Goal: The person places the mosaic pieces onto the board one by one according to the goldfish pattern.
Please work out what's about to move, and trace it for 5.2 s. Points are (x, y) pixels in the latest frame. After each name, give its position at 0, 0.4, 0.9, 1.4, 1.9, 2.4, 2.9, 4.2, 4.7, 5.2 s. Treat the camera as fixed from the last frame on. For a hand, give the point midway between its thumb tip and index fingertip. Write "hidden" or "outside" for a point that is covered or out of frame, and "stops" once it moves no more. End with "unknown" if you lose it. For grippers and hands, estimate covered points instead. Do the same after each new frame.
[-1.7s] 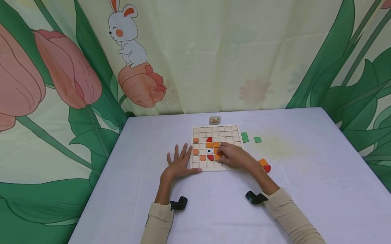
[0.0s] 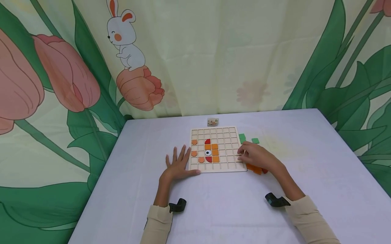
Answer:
orange square tile: (250, 167) (250, 167) (250, 167) (251, 161) (251, 159) (243, 154) (233, 152) (222, 146) stops
right hand: (240, 158) (245, 159) (250, 162) (251, 164) (251, 161) (244, 156) (233, 153) (222, 148) (222, 148) (229, 146)

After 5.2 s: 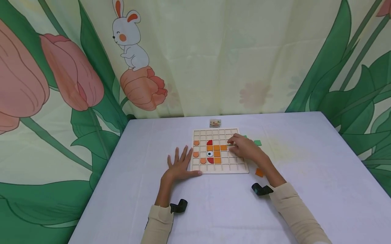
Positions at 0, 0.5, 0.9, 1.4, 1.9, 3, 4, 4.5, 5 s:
orange square tile: hidden (263, 165) (263, 165) (263, 165) (263, 166) (259, 160) (243, 155) (233, 155) (226, 154)
right hand: (231, 147) (243, 149) (252, 150) (258, 156) (261, 164) (261, 162) (245, 157) (234, 157) (228, 155)

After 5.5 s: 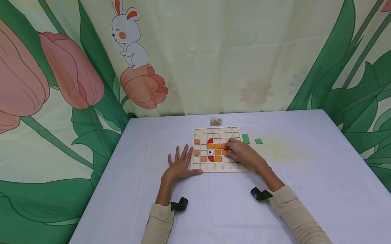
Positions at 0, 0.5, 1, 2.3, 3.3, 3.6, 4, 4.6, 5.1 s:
orange square tile: hidden hidden hidden (260, 169) (257, 162) (248, 159) (238, 159) (228, 159) (226, 158)
right hand: (227, 154) (226, 154) (229, 154) (258, 172) (258, 165) (249, 161) (238, 162) (228, 161) (226, 160)

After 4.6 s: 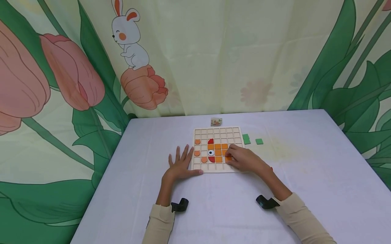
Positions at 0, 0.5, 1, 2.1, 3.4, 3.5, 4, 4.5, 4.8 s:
green square tile: (247, 142) (247, 142) (247, 142) (247, 142) (247, 140) (244, 139) (234, 140) (231, 138) (230, 136)
right hand: (229, 162) (227, 161) (226, 161) (250, 142) (249, 141) (247, 141) (236, 142) (233, 139) (232, 136)

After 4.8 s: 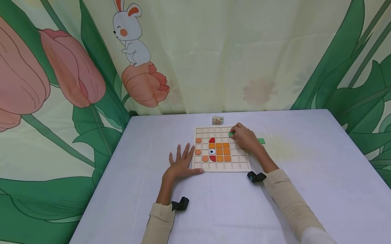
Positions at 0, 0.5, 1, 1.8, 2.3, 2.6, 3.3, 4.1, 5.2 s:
green square tile: hidden hidden hidden (247, 136) (248, 136) (247, 135) (236, 138) (233, 140) (232, 139)
right hand: (233, 136) (233, 134) (236, 133) (250, 136) (251, 137) (249, 136) (237, 139) (234, 140) (251, 139)

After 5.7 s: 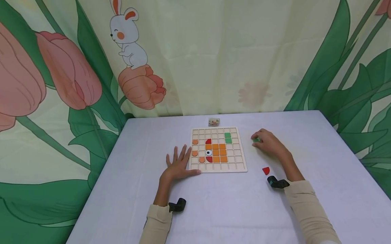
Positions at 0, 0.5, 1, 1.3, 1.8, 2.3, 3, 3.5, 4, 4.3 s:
green square tile: (256, 140) (257, 141) (248, 140) (239, 139) (235, 140) stops
right hand: (255, 142) (258, 143) (249, 141) (241, 140) (236, 141) (236, 141) (244, 144) (255, 160) (263, 172) (265, 172)

